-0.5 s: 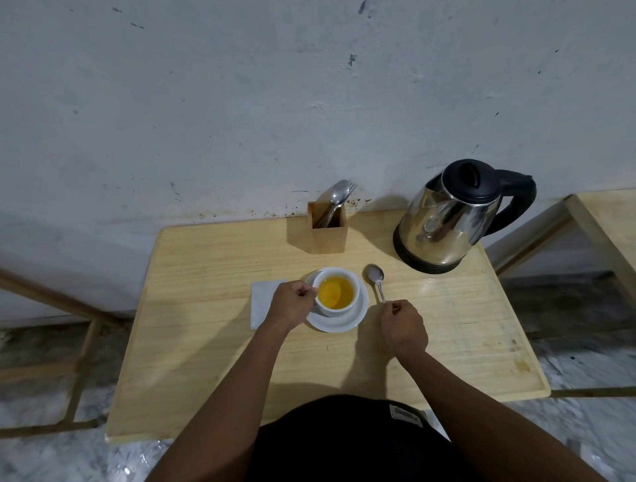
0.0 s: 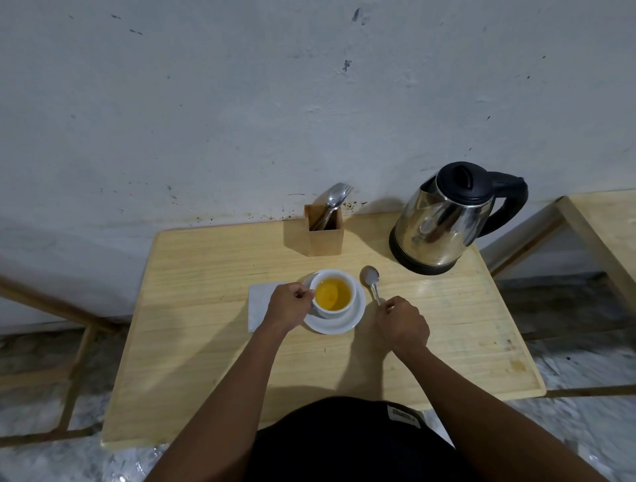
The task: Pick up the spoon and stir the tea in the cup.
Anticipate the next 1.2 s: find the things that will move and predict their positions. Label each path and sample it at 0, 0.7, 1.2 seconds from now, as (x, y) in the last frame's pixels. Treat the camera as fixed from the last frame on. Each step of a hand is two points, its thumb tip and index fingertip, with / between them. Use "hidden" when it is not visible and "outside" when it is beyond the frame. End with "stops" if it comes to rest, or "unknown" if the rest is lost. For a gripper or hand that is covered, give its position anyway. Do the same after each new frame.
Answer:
right hand: (386, 302)/(387, 308) (380, 298)/(382, 297) (375, 290)/(380, 291)

